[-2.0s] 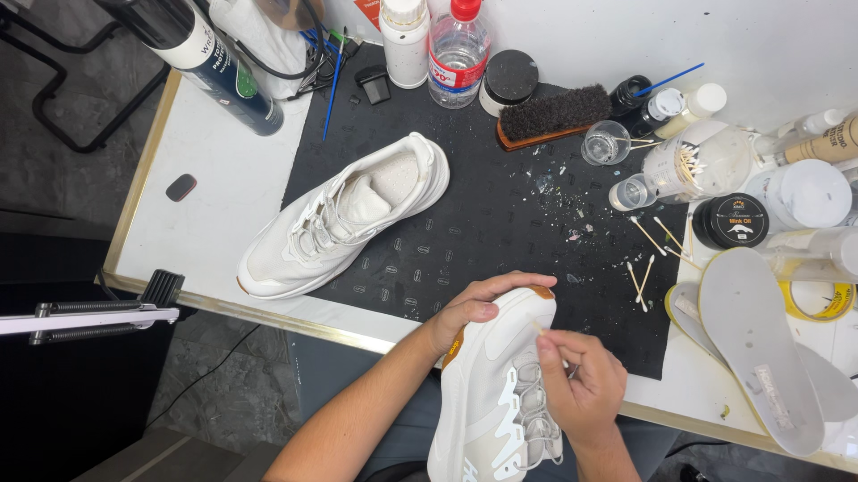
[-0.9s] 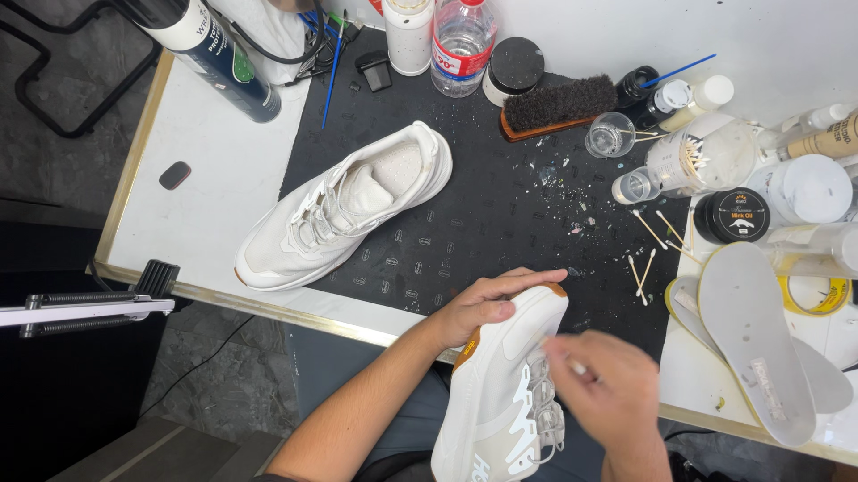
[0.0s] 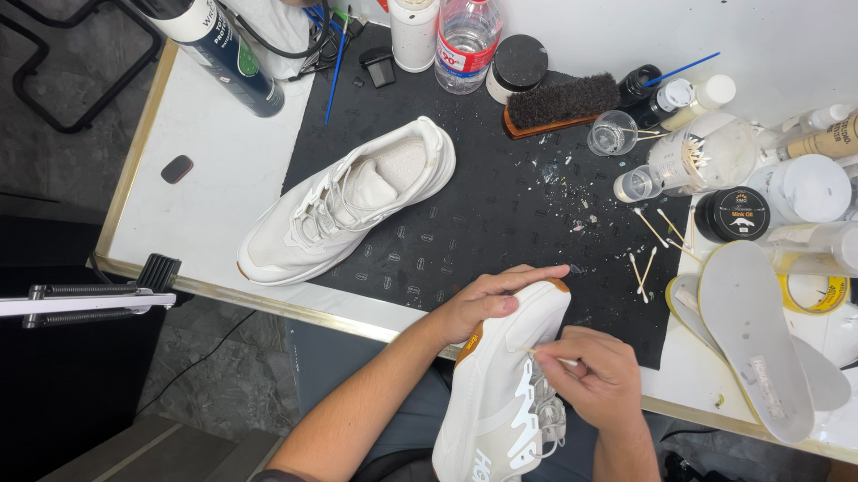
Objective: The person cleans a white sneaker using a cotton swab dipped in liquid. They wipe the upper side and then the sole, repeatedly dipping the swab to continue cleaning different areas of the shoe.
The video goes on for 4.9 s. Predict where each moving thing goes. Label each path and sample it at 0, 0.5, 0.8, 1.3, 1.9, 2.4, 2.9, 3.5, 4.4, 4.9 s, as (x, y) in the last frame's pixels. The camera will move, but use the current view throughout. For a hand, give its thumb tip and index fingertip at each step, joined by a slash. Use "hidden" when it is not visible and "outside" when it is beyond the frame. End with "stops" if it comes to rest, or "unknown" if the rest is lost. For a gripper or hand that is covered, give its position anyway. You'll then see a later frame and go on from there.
wooden cotton swab: (546, 355) (553, 353) (552, 347) (549, 345) (555, 349) (584, 338) (589, 329) (578, 345) (577, 355) (584, 331)
left hand: (513, 307)/(564, 272) (512, 308)/(563, 273) (512, 307)/(562, 272) (510, 305)/(563, 273) (511, 310)/(563, 274) (474, 288)/(553, 274) (512, 295)/(564, 281) (534, 323)/(570, 269) (517, 319)/(568, 279) (520, 301)/(562, 280)
right hand: (540, 354)/(543, 347) (544, 351)/(546, 346) (544, 348)/(547, 347) (540, 347)/(543, 342) (539, 349)/(545, 351) (596, 338)/(586, 333) (594, 334)/(594, 326) (579, 345)/(586, 338) (560, 347)/(574, 342) (597, 327)/(590, 332)

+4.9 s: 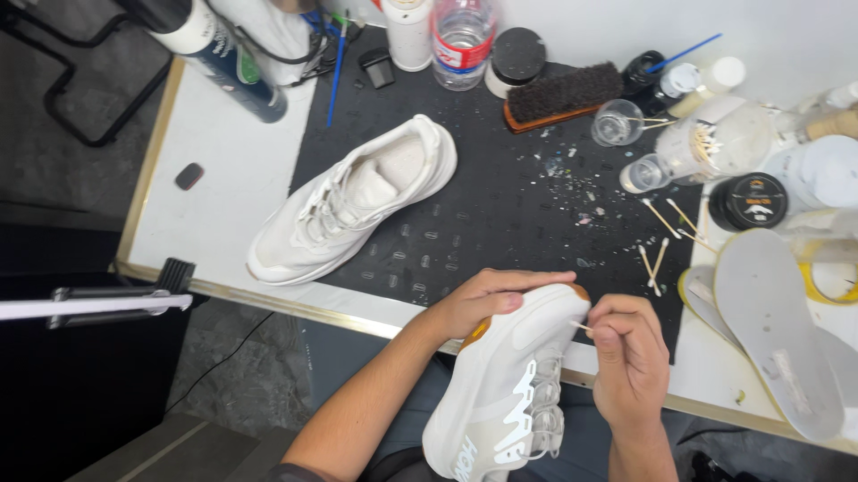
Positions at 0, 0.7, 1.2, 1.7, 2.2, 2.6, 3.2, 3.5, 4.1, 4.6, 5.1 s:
wooden cotton swab: (589, 329) (579, 334) (588, 330) (602, 330) (585, 330) (589, 349) (581, 339) (591, 330) (595, 330) (692, 147) (621, 126)
left hand: (520, 300)/(565, 278) (485, 310)/(501, 285) (497, 348)/(501, 291) (506, 346)/(513, 289) (482, 315)/(562, 276) (488, 330)/(561, 283) (501, 327)/(556, 255) (502, 328)/(558, 269) (506, 335)/(562, 278) (496, 336)/(551, 280) (500, 334)/(555, 273)
right hand: (601, 325)/(595, 331) (599, 328)/(573, 339) (607, 329)/(578, 340) (618, 332)/(586, 334) (605, 334)/(578, 334) (582, 342)/(584, 340) (565, 325)/(578, 327) (585, 321)/(591, 322) (588, 319)/(592, 318) (685, 159)/(678, 161) (617, 131)/(626, 131)

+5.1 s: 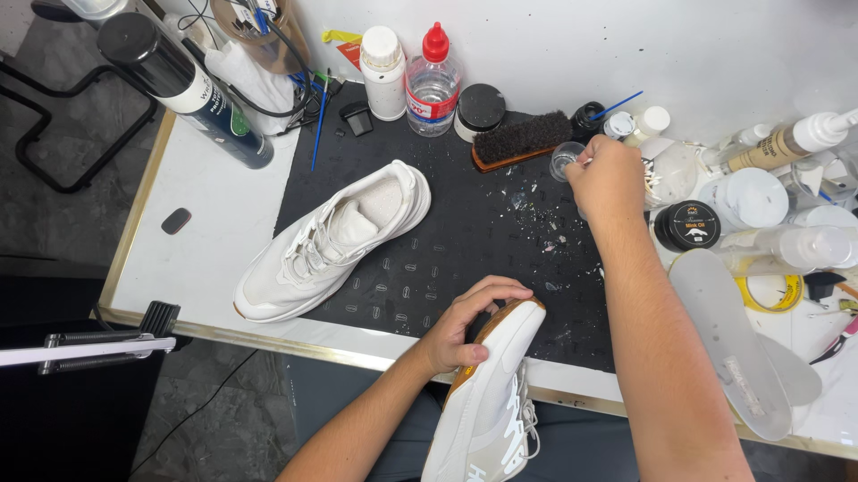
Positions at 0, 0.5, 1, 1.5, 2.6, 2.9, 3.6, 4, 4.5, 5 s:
wooden cotton swab: (579, 162) (585, 196) (556, 342) (565, 335) (560, 341) (557, 339) (565, 333) (555, 340) (556, 340) (546, 350)
right hand: (576, 167)/(584, 167) (587, 204)/(593, 197) (555, 346)/(560, 334) (562, 339)/(568, 332) (561, 338)/(560, 331) (561, 337)/(559, 331) (562, 332)/(562, 328) (553, 336)/(557, 331) (553, 339)/(558, 335) (541, 348)/(546, 341)

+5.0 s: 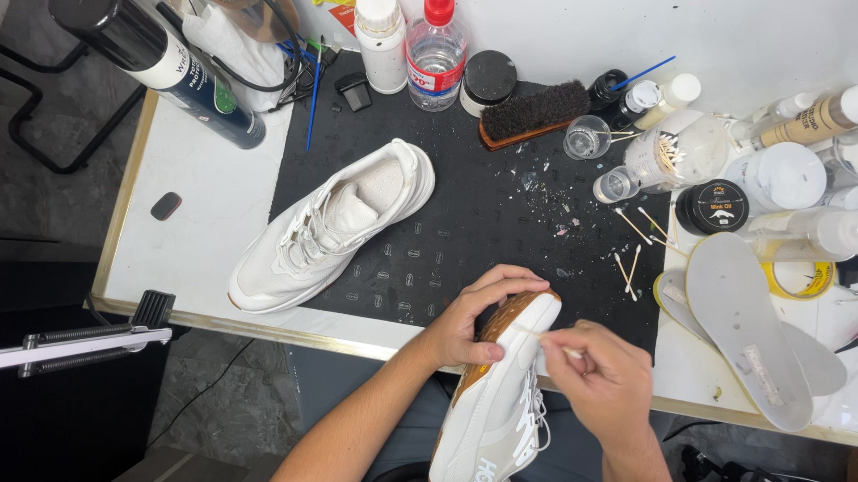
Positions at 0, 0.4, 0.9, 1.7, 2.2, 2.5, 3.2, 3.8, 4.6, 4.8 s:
white HOKA sneaker with brown sole: (492, 399) (490, 398) (491, 394) (519, 310) (530, 299) (541, 295) (548, 297) (532, 304) (488, 351) (487, 348)
wooden cotton swab: (552, 341) (565, 336) (611, 307) (611, 317) hidden hidden hidden (597, 316) stops
left hand: (495, 358)/(541, 286) (494, 354)/(540, 287) (496, 336)/(537, 277) (459, 211)/(483, 163) (462, 200)/(470, 157) (468, 195)/(453, 153) (414, 217)/(459, 172) (465, 225)/(474, 183) (458, 228)/(509, 228) (475, 227)/(516, 226)
right hand: (548, 339)/(553, 332) (557, 334)/(562, 329) (619, 318)/(615, 314) (609, 314)/(617, 314) (612, 314)/(634, 300) (642, 362)/(649, 323) (701, 393)/(655, 311) (635, 373)/(595, 317) (537, 370)/(511, 354) (533, 368)/(518, 362)

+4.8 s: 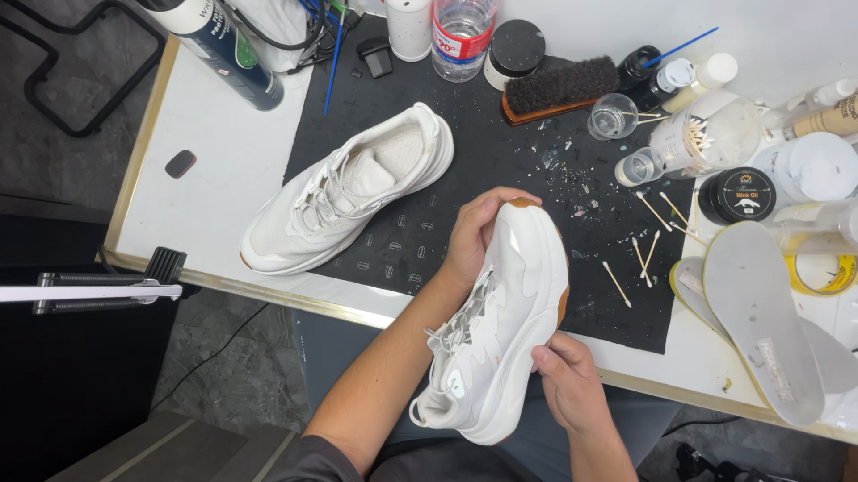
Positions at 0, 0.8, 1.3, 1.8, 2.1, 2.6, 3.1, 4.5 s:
white HOKA sneaker with brown sole: (496, 325) (493, 268) (489, 268) (495, 276) (495, 295) (494, 307) (497, 292) (512, 288)
left hand: (494, 201)/(535, 203) (466, 276)/(464, 243) (433, 252)/(456, 234) (436, 250)/(464, 235) (441, 260)/(474, 246) (453, 246)/(487, 245) (427, 253)/(433, 214) (459, 336)/(485, 261)
right hand: (540, 350)/(525, 343) (544, 316)/(543, 305) (563, 320)/(574, 282) (548, 337)/(593, 273) (571, 326)/(614, 261) (604, 298)/(602, 255) (598, 293)/(593, 257) (700, 139)/(696, 130)

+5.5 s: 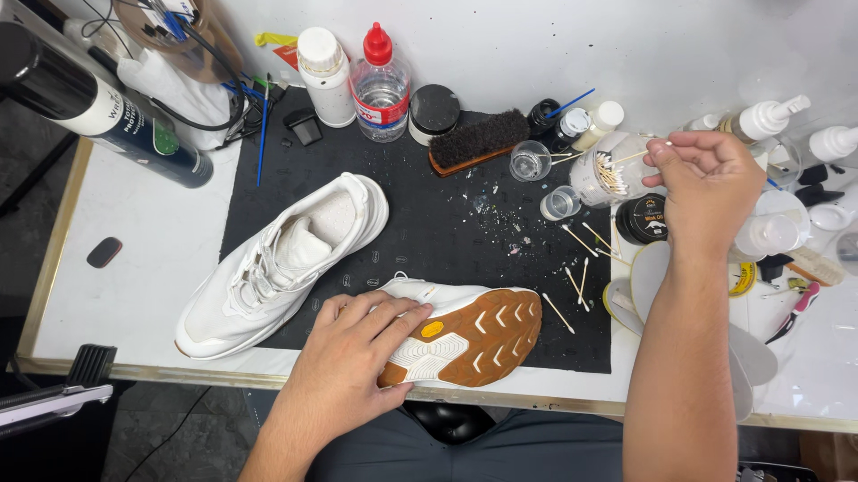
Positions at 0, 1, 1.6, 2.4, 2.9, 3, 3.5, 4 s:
wooden cotton swab: (638, 154) (524, 301) (459, 366) (468, 365) (463, 363) (469, 364) (459, 362) (465, 356)
right hand: (658, 147)/(673, 142) (551, 301)/(565, 305) (460, 373)/(471, 368) (465, 370)/(464, 356) (462, 365)/(463, 355) (465, 370)/(466, 358) (456, 367)/(459, 357) (463, 365)/(467, 358)

